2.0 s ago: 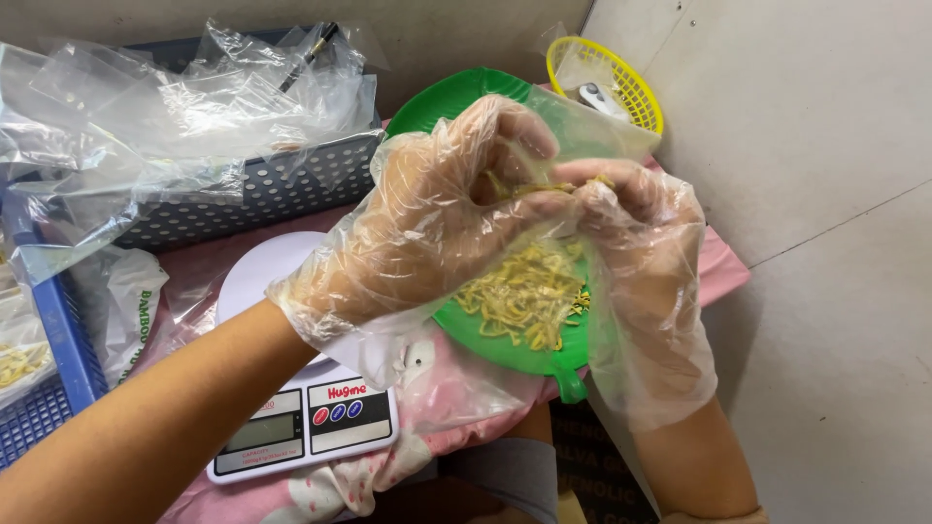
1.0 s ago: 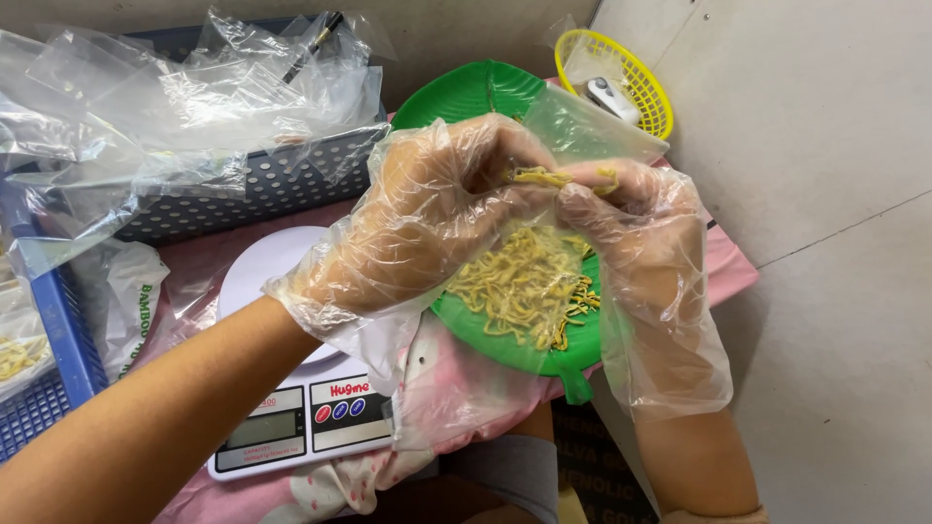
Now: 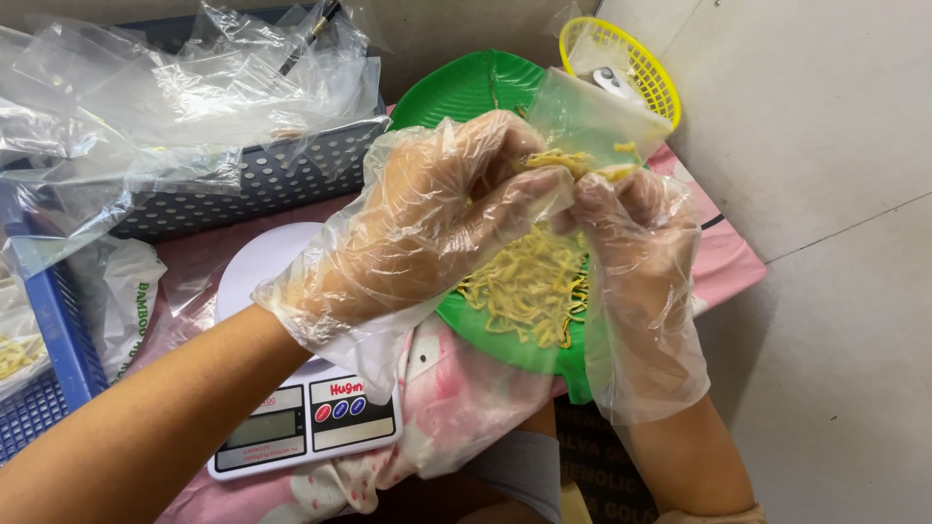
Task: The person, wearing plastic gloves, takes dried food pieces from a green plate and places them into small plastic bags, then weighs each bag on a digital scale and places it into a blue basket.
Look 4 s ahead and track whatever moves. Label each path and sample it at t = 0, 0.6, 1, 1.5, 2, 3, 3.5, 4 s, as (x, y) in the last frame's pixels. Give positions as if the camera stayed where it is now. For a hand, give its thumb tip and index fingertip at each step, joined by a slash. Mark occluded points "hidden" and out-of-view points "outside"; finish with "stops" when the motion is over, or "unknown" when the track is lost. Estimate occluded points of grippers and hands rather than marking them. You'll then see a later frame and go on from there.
small clear plastic bag with dried food: (565, 189) (587, 166) (539, 233) (525, 210) (537, 217) (541, 193) (533, 208) (537, 201)
left hand: (549, 180)/(525, 189) (556, 175)/(570, 248) (508, 157)/(590, 195) (516, 236)/(542, 76) (525, 271)/(547, 103) (510, 229)/(551, 78) (484, 281)/(560, 108) (522, 240)/(538, 98)
right hand: (582, 181)/(564, 198) (594, 141)/(607, 123) (539, 244)/(554, 165) (537, 262)/(528, 189) (556, 268)/(559, 246) (554, 232)/(562, 233) (537, 235)/(573, 234) (560, 242)/(539, 199)

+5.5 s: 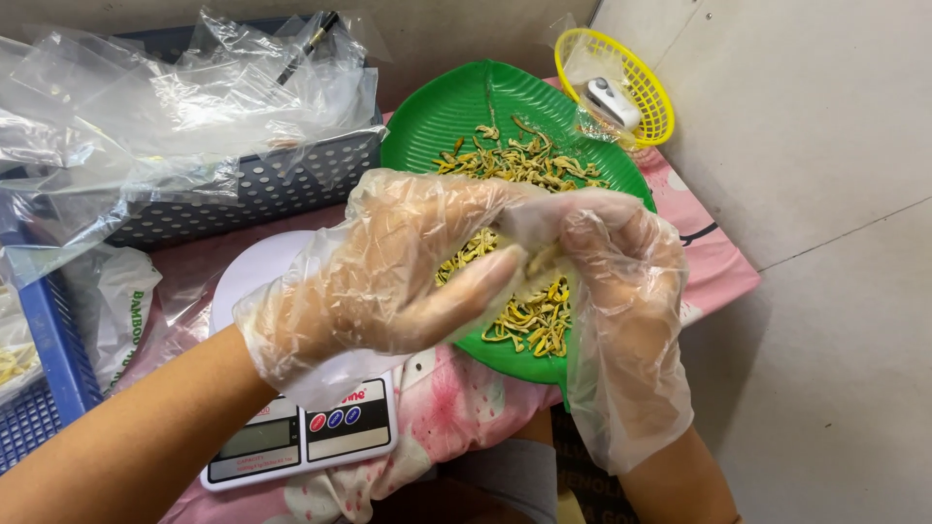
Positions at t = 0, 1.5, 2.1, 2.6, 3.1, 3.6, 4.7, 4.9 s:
small clear plastic bag with dried food: (546, 233) (519, 220) (535, 213) (552, 218) (514, 259) (557, 193) (569, 182) (560, 182)
left hand: (516, 254)/(550, 224) (522, 223)/(524, 208) (513, 217)/(503, 160) (470, 165)/(531, 226) (504, 245)/(555, 222) (493, 233)/(555, 191) (545, 286)/(569, 223) (530, 243)/(541, 229)
right hand: (571, 217)/(543, 226) (573, 173)/(553, 173) (542, 202)/(546, 183) (566, 258)/(569, 208) (512, 271)/(529, 257) (586, 264)/(572, 200) (574, 217)/(610, 233) (567, 227)/(605, 166)

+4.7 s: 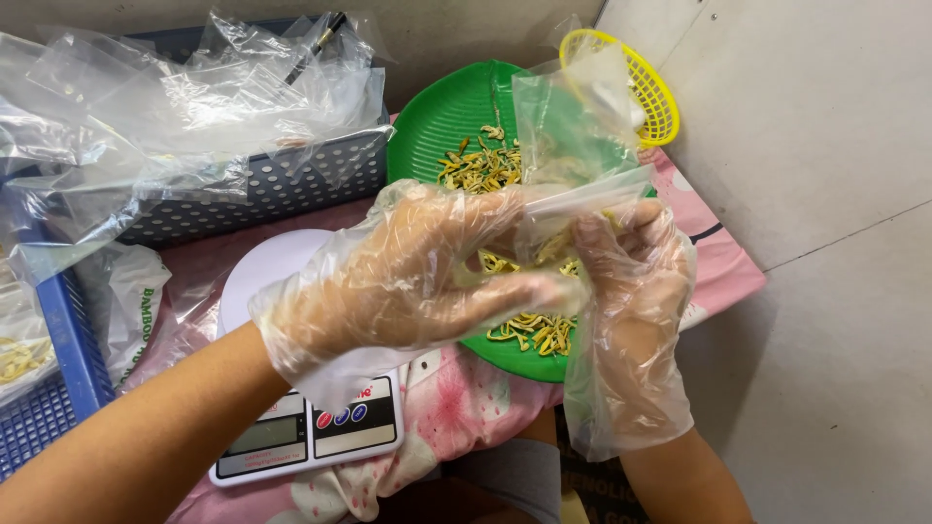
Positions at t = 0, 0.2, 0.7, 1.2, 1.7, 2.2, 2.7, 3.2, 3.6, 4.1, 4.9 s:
small clear plastic bag with dried food: (575, 182) (566, 182) (574, 195) (563, 273) (553, 250) (535, 211) (352, 268) outside outside outside outside
left hand: (552, 285)/(576, 222) (536, 243)/(547, 229) (545, 242)/(493, 181) (566, 301)/(588, 230) (536, 255)/(528, 268) (500, 213)/(488, 142) (316, 321)/(332, 319) outside outside outside outside
right hand: (579, 217)/(616, 233) (572, 227)/(610, 167) (560, 235)/(585, 213) (589, 257)/(597, 236) (557, 241)/(569, 214) (565, 189)/(570, 205) (394, 265)/(409, 260) outside/(1, 362) outside outside outside

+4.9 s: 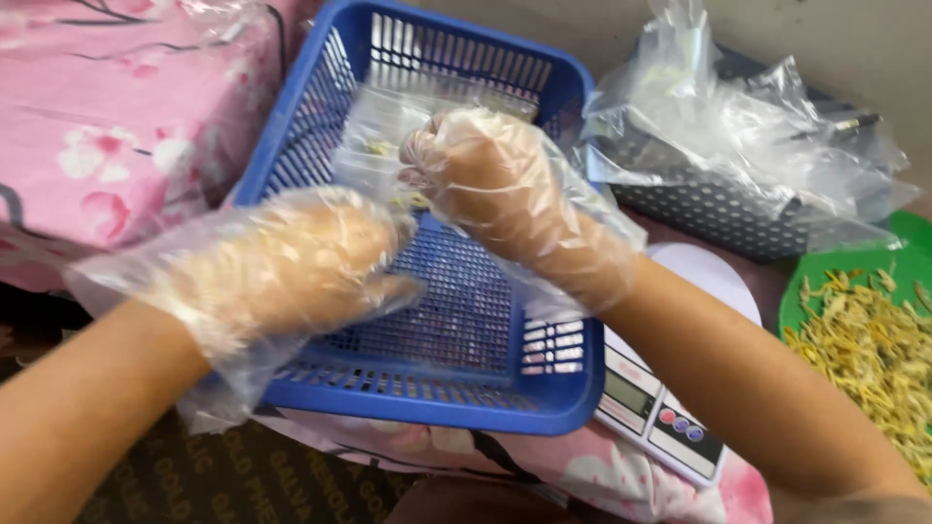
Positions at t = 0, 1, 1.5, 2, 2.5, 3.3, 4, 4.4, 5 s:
small clear plastic bag: hidden (773, 155) (789, 140) (921, 142) outside outside (924, 413) outside outside
left hand: (419, 288)/(402, 225) (736, 173)/(730, 152) (739, 169)/(680, 178) (885, 153)/(921, 70) outside outside (875, 330)/(838, 313) (931, 392)/outside (903, 306)/(889, 317)
right hand: (407, 167)/(420, 162) (764, 151)/(775, 106) (810, 103)/(830, 107) outside outside outside outside outside outside

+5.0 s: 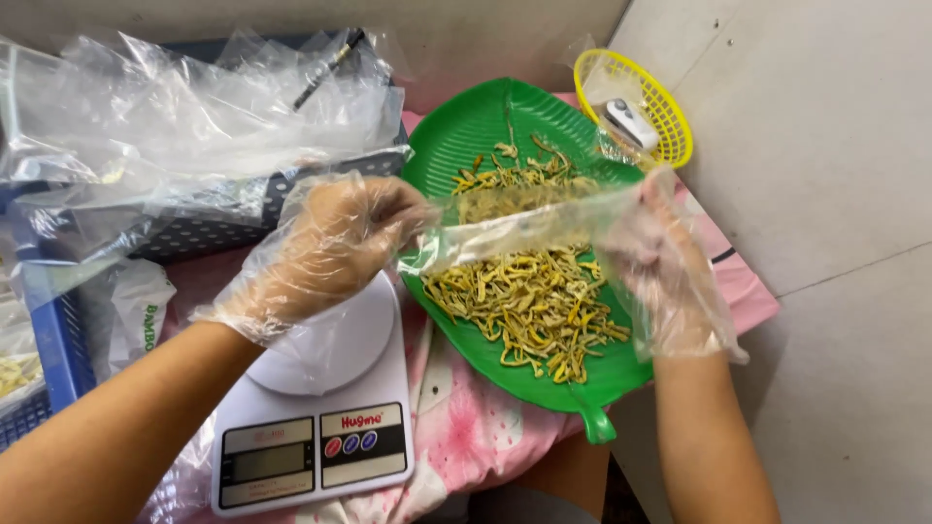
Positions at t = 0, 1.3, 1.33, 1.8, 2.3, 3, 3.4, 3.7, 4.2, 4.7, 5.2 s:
small clear plastic bag: (517, 226) (525, 266) (525, 267) (524, 304) (482, 305) (482, 290) (468, 300) (465, 287) (465, 292) (497, 264) (480, 278)
left hand: (426, 219)/(427, 234) (489, 239)/(490, 236) (486, 240)/(488, 236) (500, 259)/(485, 282) (497, 232)/(468, 269) (495, 280)/(483, 263) (494, 247)/(477, 276) (461, 241)/(435, 278) (457, 245)/(434, 263) (510, 315)/(502, 202) (492, 309)/(485, 230)
right hand: (662, 176)/(654, 198) (520, 259)/(533, 262) (522, 259)/(535, 262) (542, 251)/(525, 187) (537, 284)/(541, 283) (535, 231)/(547, 237) (543, 256)/(516, 257) (563, 217)/(518, 224) (533, 250)/(509, 215) (490, 265)/(495, 288) (561, 234)/(554, 236)

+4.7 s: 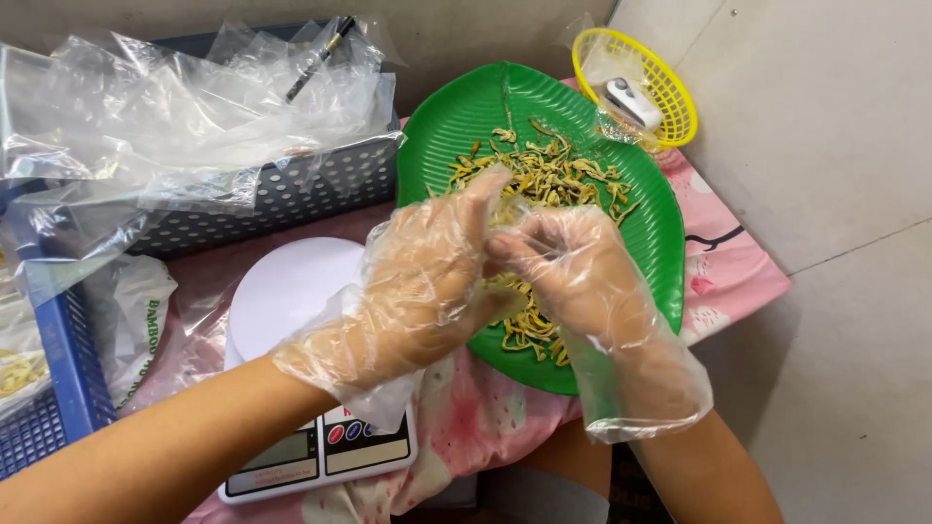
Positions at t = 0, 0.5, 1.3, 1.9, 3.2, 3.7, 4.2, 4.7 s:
small clear plastic bag: (498, 240) (481, 255) (476, 263) (475, 263) (483, 263) (483, 263) (475, 262) (464, 272)
pinch of dried yellow food strips: hidden hidden hidden (572, 221) (514, 230) (506, 215) (484, 228) (509, 234)
left hand: (514, 292)/(501, 176) (495, 286)/(486, 206) (488, 283)/(475, 212) (491, 287)/(480, 216) (508, 276)/(509, 228) (514, 273)/(512, 220) (508, 266)/(509, 210) (492, 266)/(506, 207)
right hand: (491, 240)/(497, 265) (563, 208)/(557, 211) (552, 234)/(549, 219) (576, 218)/(571, 211) (521, 244)/(519, 224) (513, 222)/(541, 217) (509, 234)/(509, 214) (492, 298)/(488, 261)

